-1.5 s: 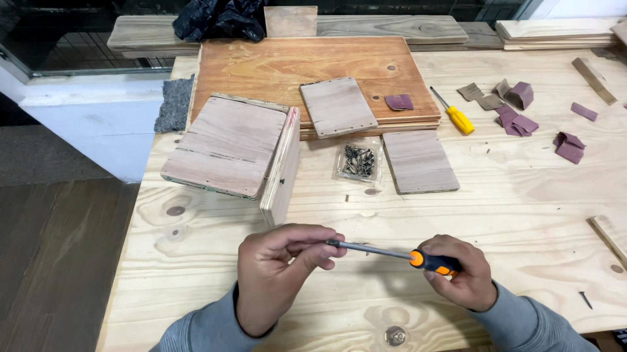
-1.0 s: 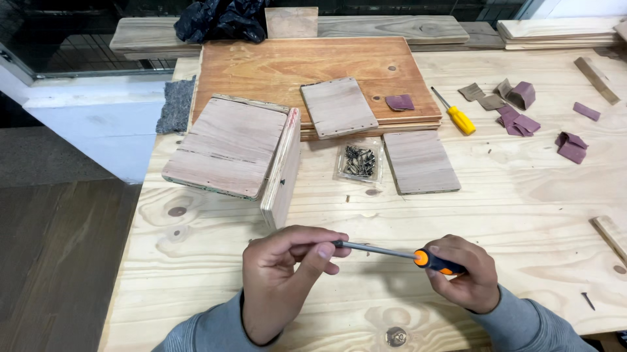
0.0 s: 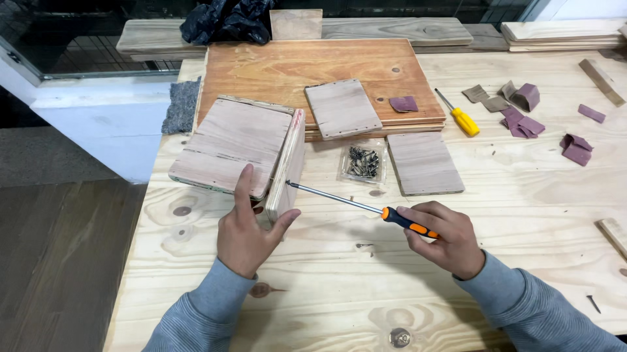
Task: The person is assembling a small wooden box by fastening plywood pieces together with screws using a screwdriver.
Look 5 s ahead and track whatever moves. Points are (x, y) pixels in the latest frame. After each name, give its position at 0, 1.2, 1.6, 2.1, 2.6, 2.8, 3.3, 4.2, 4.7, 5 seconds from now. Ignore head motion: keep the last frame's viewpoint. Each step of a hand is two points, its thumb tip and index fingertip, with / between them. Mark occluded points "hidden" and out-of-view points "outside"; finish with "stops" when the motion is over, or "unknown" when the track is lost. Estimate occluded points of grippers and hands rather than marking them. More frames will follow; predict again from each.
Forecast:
black and orange screwdriver: (380, 212) (388, 201) (388, 197) (391, 194) (386, 193) (391, 193) (383, 216) (343, 177) stops
yellow screwdriver: (458, 115) (458, 115) (458, 115) (458, 115) (458, 115) (458, 115) (458, 115) (466, 120) (403, 189) (371, 190)
left hand: (300, 210)/(245, 163) (288, 190)/(259, 173) (289, 187)/(260, 174) (289, 190)/(261, 175) (287, 190)/(264, 175) stops
right hand: (407, 224)/(400, 208) (427, 206)/(408, 207) (408, 207)/(402, 189) (411, 204)/(405, 182) (406, 204)/(402, 188) (409, 200)/(402, 185) (394, 227)/(392, 211) (470, 129)/(481, 126) (431, 182)/(417, 170) (389, 193)/(386, 176)

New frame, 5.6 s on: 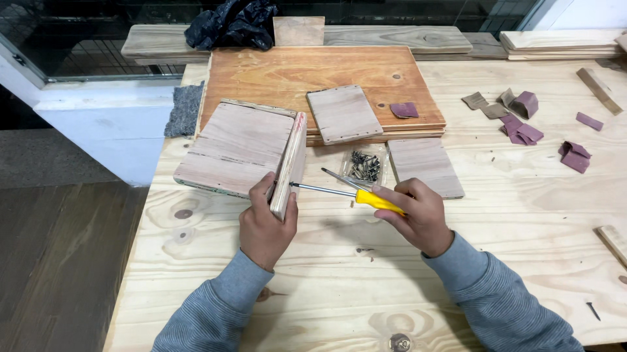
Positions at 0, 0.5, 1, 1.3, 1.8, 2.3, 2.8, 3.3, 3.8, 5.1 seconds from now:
black and orange screwdriver: (345, 180) (345, 180) (345, 180) (345, 180) (345, 180) (345, 180) (345, 180) (345, 180) (345, 180) (386, 210)
yellow screwdriver: (362, 198) (362, 195) (363, 194) (361, 196) (360, 191) (366, 197) (369, 202) (466, 142) (461, 156) (461, 156)
right hand: (378, 208)/(378, 185) (384, 190)/(371, 195) (375, 206)/(368, 187) (370, 206)/(364, 196) (376, 190)/(365, 197) (373, 213)/(368, 191) (380, 214)/(373, 195) (466, 153)/(473, 140) (431, 171)/(432, 163) (421, 224)/(420, 216)

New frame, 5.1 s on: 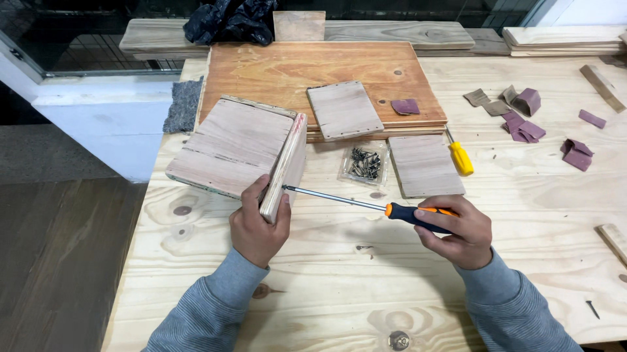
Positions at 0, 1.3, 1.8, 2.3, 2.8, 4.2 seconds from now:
black and orange screwdriver: (384, 208) (392, 186) (370, 148) (366, 103) (370, 77) (377, 72)
partly assembled plywood box: (243, 154) (320, 167) (301, 169) (305, 165) (305, 159) (304, 152)
left hand: (282, 196)/(263, 179) (279, 190)/(261, 181) (300, 243)/(259, 212) (281, 200)/(231, 141) (328, 217)/(308, 165) (299, 190)/(273, 157)
right hand: (419, 222)/(418, 215) (378, 215)/(369, 200) (357, 171)/(360, 173) (359, 127)/(354, 131) (357, 99)/(359, 94) outside

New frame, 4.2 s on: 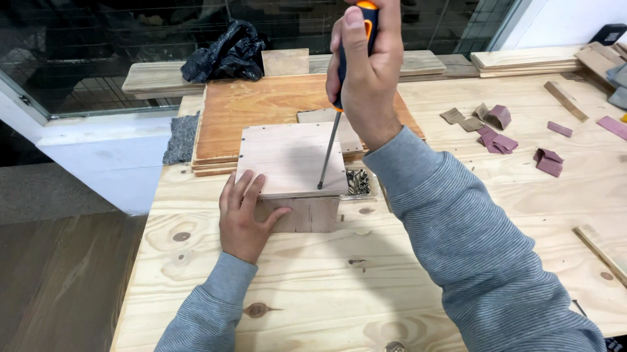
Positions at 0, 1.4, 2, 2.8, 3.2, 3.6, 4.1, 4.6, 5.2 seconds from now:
black and orange screwdriver: (341, 103) (320, 105) (311, 112) (324, 112) (319, 116) (326, 117) (323, 116) (326, 115) (316, 114)
right hand: (356, 13)/(348, 5) (312, 21)/(310, 35) outside/(284, 39) outside/(314, 31) outside/(302, 37) (318, 4)/(322, 45) outside/(314, 40) (316, 6)/(321, 45) (292, 6)/(293, 46)

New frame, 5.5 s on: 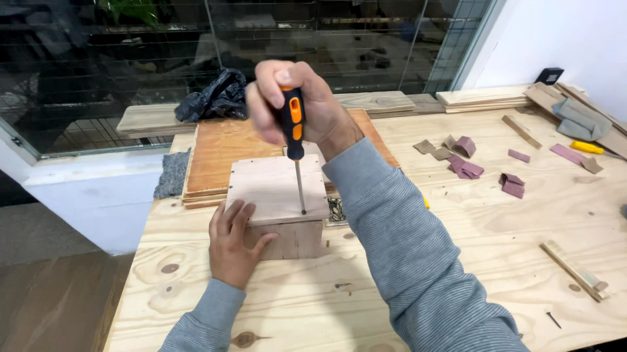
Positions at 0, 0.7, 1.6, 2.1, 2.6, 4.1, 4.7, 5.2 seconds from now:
black and orange screwdriver: (295, 151) (299, 143) (295, 152) (296, 145) (313, 139) (299, 149) (291, 151) (294, 155)
left hand: (275, 232)/(252, 206) (274, 234)/(251, 207) (274, 232)/(250, 206) (273, 232)/(249, 207) (273, 234)/(249, 208) (291, 232)/(285, 208) stops
right hand: (272, 77)/(278, 101) (282, 67)/(286, 89) (283, 71)/(287, 94) (283, 58)/(285, 91) (312, 55)/(304, 81) (287, 68)/(289, 93) (268, 74)/(281, 99) (271, 87)/(278, 104)

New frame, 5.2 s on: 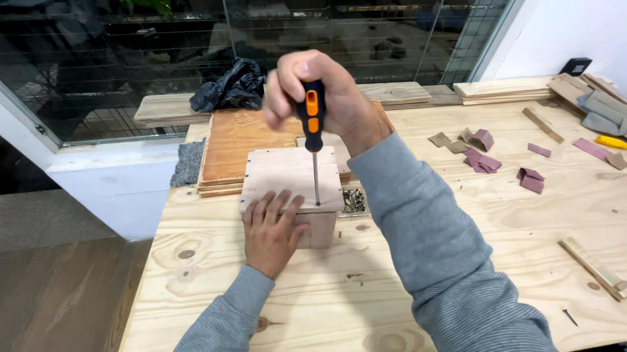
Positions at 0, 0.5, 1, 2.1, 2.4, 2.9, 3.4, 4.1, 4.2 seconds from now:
black and orange screwdriver: (313, 143) (310, 133) (322, 135) (312, 135) (318, 137) (318, 129) (319, 139) (310, 142) (316, 135)
right hand: (293, 74)/(299, 92) (295, 51)/(296, 82) (313, 51)/(320, 85) (302, 54)/(304, 80) (304, 54)/(315, 81) (317, 50)/(312, 72) (312, 57)/(311, 84) (292, 49)/(295, 85) (307, 41)/(299, 78)

